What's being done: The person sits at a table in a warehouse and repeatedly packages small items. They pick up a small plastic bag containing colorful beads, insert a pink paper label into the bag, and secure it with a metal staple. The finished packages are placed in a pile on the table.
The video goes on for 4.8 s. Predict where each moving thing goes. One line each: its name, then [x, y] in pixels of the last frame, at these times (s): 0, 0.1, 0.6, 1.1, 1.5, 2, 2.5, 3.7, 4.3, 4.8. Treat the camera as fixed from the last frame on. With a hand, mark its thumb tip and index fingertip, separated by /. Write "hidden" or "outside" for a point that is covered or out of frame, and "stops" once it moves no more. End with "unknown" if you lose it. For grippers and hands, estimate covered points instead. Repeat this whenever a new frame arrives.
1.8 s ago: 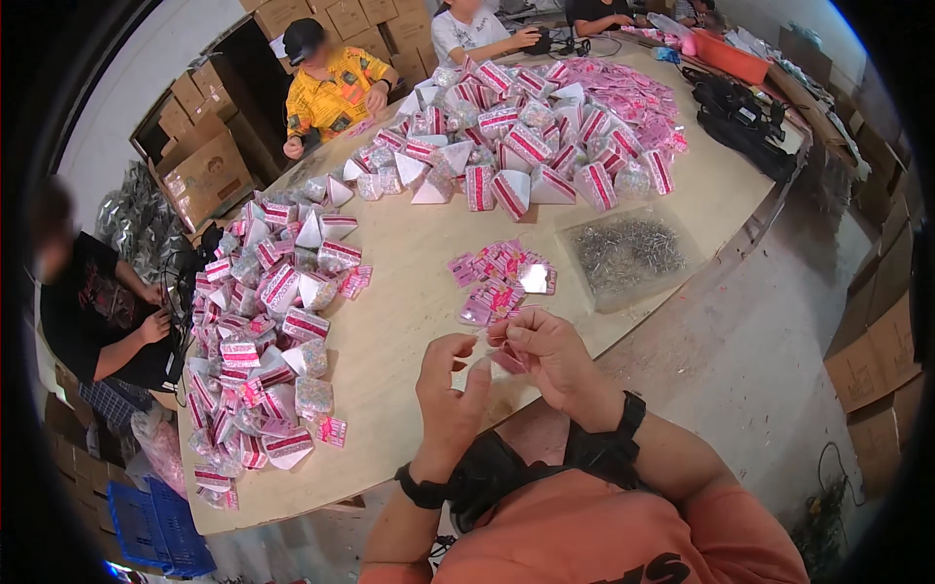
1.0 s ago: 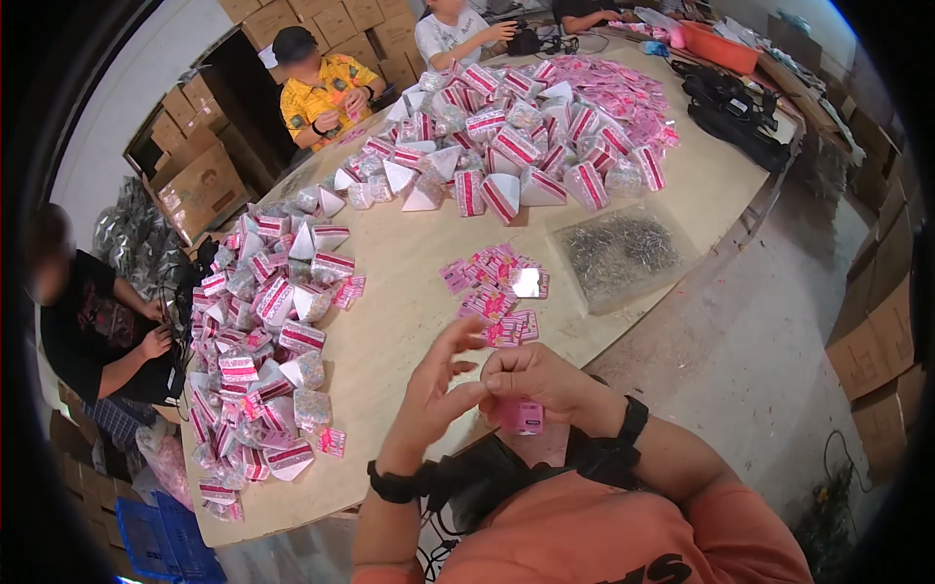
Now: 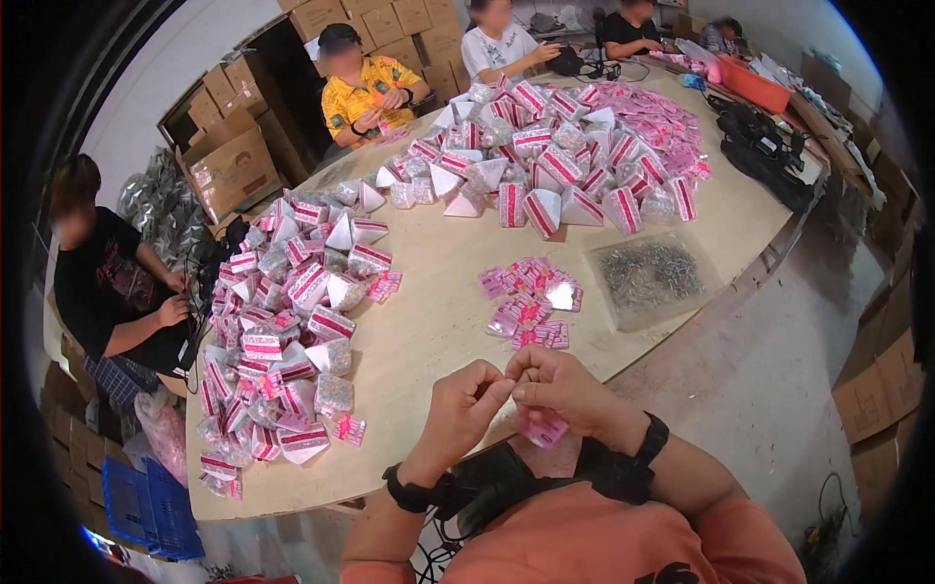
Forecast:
pink paper label: [545, 428] [545, 426] [556, 421] [564, 417] [569, 429] [565, 426] [569, 412] hidden hidden hidden
triangular bag of colorful beads: [542, 213] [542, 213] [542, 213] [542, 213] [543, 213] [450, 235] [423, 365] [418, 369] [417, 372] [418, 376]
small metal pin: [514, 384] [510, 386] [498, 376] hidden hidden hidden hidden [453, 383] stops
left hand: [508, 383]/[502, 389] [505, 379]/[501, 391] [492, 365]/[493, 382] [519, 219]/[505, 216] [558, 236]/[535, 196] [443, 248]/[447, 225] [388, 363]/[445, 336] [437, 391]/[406, 356] [447, 394]/[398, 362] [450, 398]/[397, 366]
right hand: [514, 392]/[510, 381] [511, 394]/[511, 384] [506, 385]/[509, 382] [555, 368]/[547, 369] [559, 384]/[548, 384] [557, 377]/[547, 376] [555, 367]/[547, 368] [472, 393]/[457, 377] [472, 393]/[462, 381] [472, 388]/[466, 383]

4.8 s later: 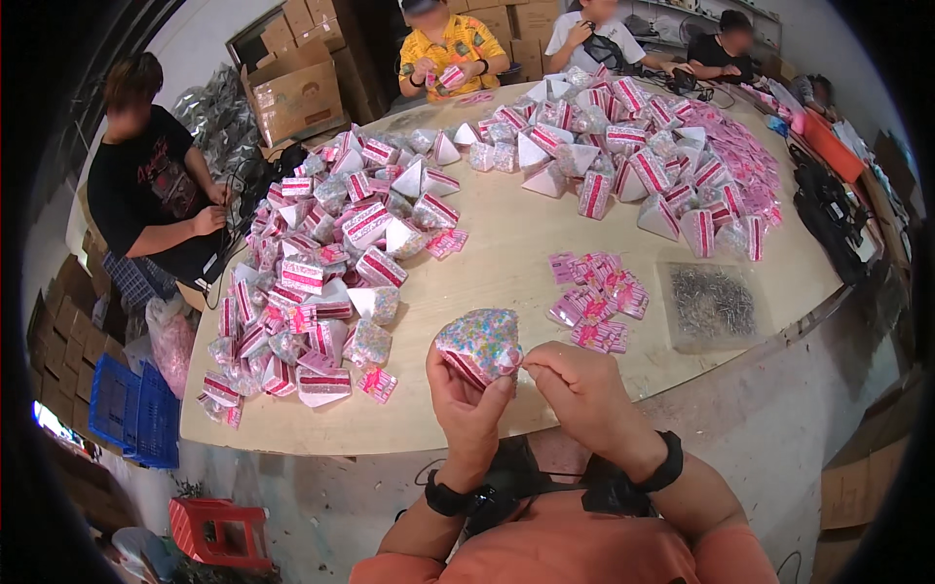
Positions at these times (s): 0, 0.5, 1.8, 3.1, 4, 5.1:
triangular bag of colorful beads: [479, 346] [483, 349] [486, 350] [302, 249] hidden hidden
left hand: [508, 377]/[455, 330] [513, 380]/[459, 333] [514, 378]/[455, 333] [354, 252]/[334, 245] [495, 390]/[497, 373] [487, 388]/[492, 376]
right hand: [538, 372]/[531, 365] [545, 367]/[538, 364] [541, 362]/[536, 359] [634, 310]/[625, 306] [705, 310]/[702, 305] [718, 300]/[713, 297]

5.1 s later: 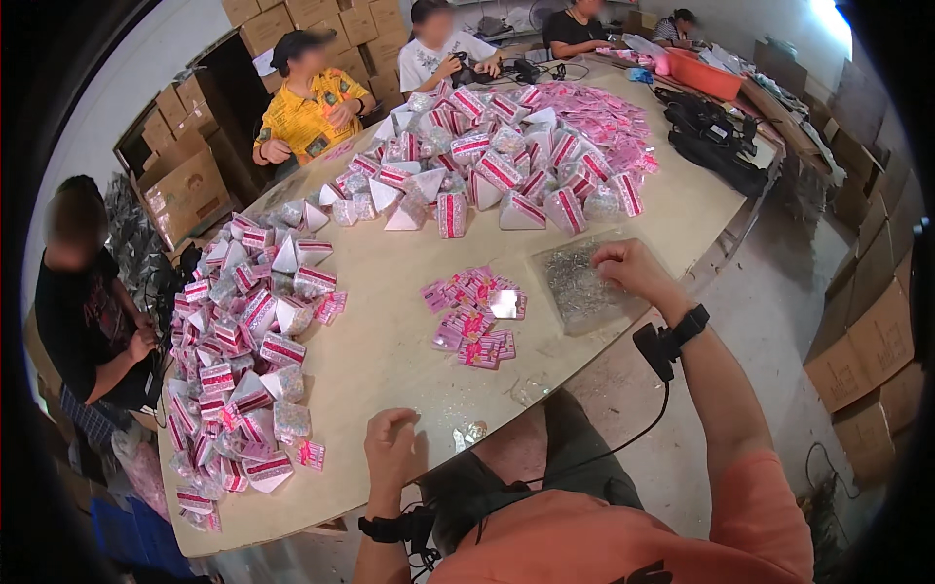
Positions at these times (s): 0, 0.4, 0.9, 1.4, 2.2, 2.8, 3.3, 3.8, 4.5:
pink paper label: hidden hidden hidden hidden [449, 316] [438, 330] [446, 381] [465, 391] [500, 426]
small metal pin: [595, 266] [598, 264] [511, 363] hidden hidden hidden [487, 354] hidden hidden
left hand: [407, 429]/[408, 416] [410, 427]/[411, 416] [491, 382]/[487, 363] [476, 393]/[480, 403] [476, 336]/[458, 305] [441, 320]/[445, 319] [430, 369]/[441, 371] [447, 380]/[465, 378] [479, 396]/[470, 390]
right hand: [602, 270]/[597, 269] [603, 269]/[600, 272] [520, 367]/[519, 367] [518, 385]/[509, 376] [521, 358]/[522, 354] [523, 362]/[525, 359] [493, 353]/[492, 350] [495, 354]/[488, 355] [485, 378]/[487, 378]

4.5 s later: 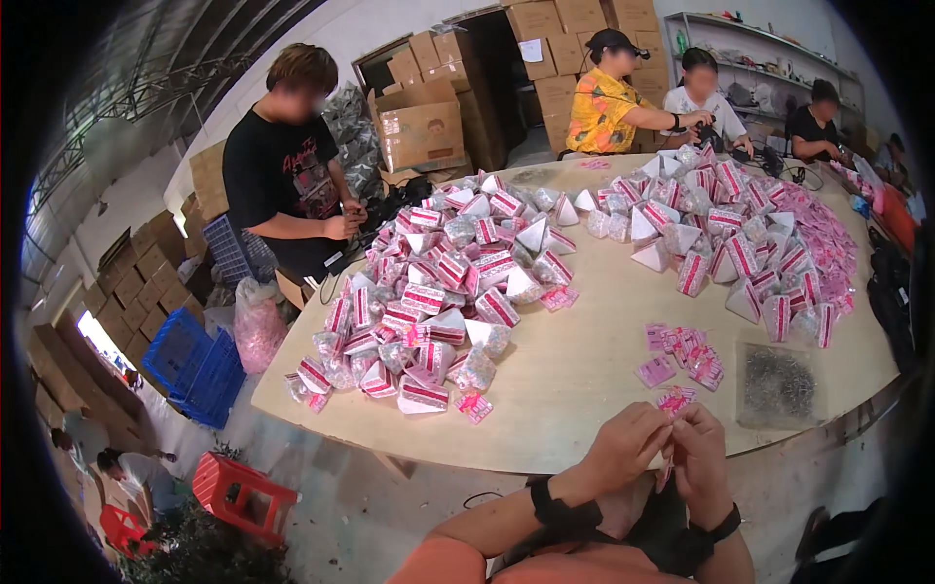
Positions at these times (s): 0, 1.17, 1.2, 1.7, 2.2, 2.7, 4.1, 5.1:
pink paper label: [665, 464] [648, 481] [648, 482] [671, 473] [692, 464] hidden [695, 479] [689, 479]
triangular bag of colorful beads: hidden hidden hidden hidden hidden hidden [657, 215] [627, 253]
left hand: [666, 432]/[665, 424] [627, 433]/[616, 432] [628, 432]/[617, 432] [629, 419]/[618, 426] [628, 421]/[619, 431] [627, 441]/[623, 443] [660, 230]/[655, 212] [612, 262]/[622, 250]
right hand: [677, 420]/[677, 421] [641, 435]/[638, 437] [641, 436]/[639, 436] [636, 436]/[639, 431] [634, 449]/[636, 442] [642, 452]/[642, 442] [692, 430]/[684, 428] [684, 433]/[675, 428]

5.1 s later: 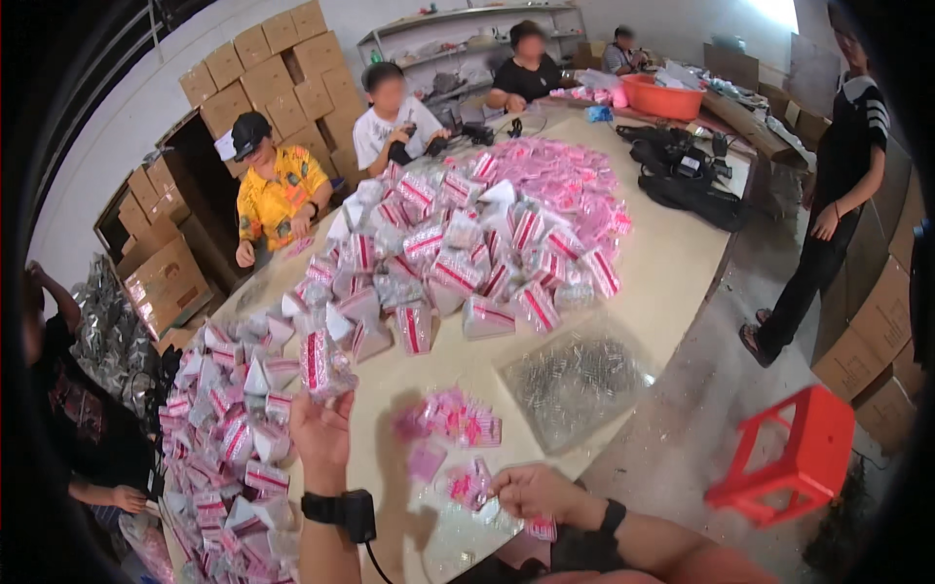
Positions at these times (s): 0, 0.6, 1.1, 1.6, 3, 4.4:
pink paper label: [541, 527] [525, 519] [559, 515] [573, 485] hidden hidden
triangular bag of colorful beads: [326, 365] [329, 490] [382, 508] [374, 513] [375, 536] [375, 541]
left hand: [313, 388]/[322, 362] [305, 500]/[348, 475] [364, 514]/[396, 494] [365, 532]/[381, 501] [403, 557]/[366, 521] [410, 560]/[360, 526]
right hand: [500, 495]/[489, 494] [480, 479]/[477, 482] [525, 466]/[518, 463] [541, 436]/[533, 439] [415, 569]/[402, 556] [422, 564]/[419, 563]

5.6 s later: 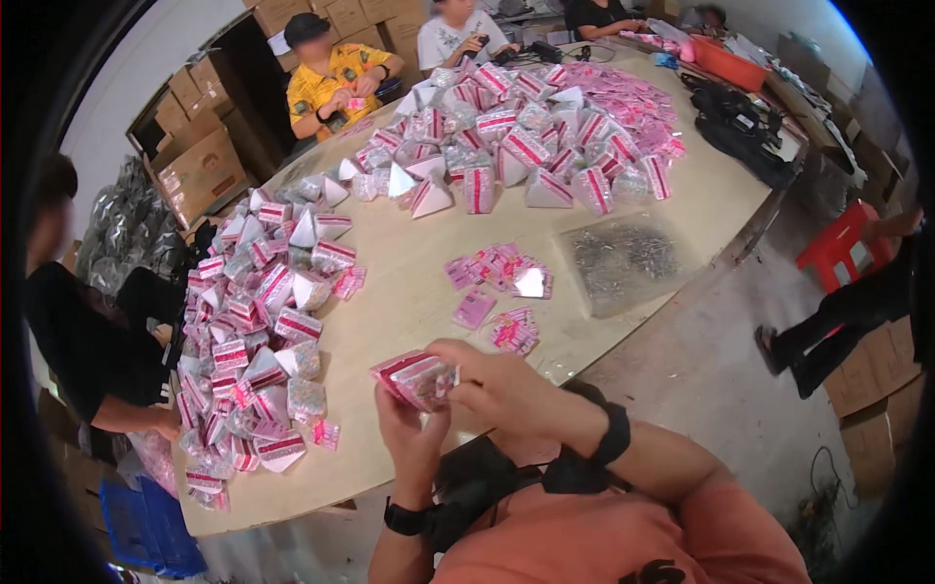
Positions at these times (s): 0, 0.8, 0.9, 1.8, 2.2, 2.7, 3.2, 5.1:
pink paper label: hidden [463, 384] [408, 370] hidden hidden hidden hidden hidden
triangular bag of colorful beads: [416, 380] [404, 367] [375, 359] hidden hidden hidden hidden hidden
small metal pin: hidden hidden hidden hidden [618, 245] [631, 253] [608, 248] [570, 346]
left hand: [445, 400]/[407, 364] [411, 384]/[404, 362] [378, 371]/[377, 354] [376, 372]/[367, 348] [433, 359]/[430, 334] [479, 357]/[480, 334] [531, 325]/[531, 307] [473, 319]/[456, 299]
right hand: [455, 386]/[433, 351] [513, 353]/[502, 349] [548, 337]/[537, 335] [618, 263]/[616, 261] [625, 249]/[626, 251] [630, 238]/[631, 242] [609, 234]/[609, 238] [580, 326]/[580, 328]

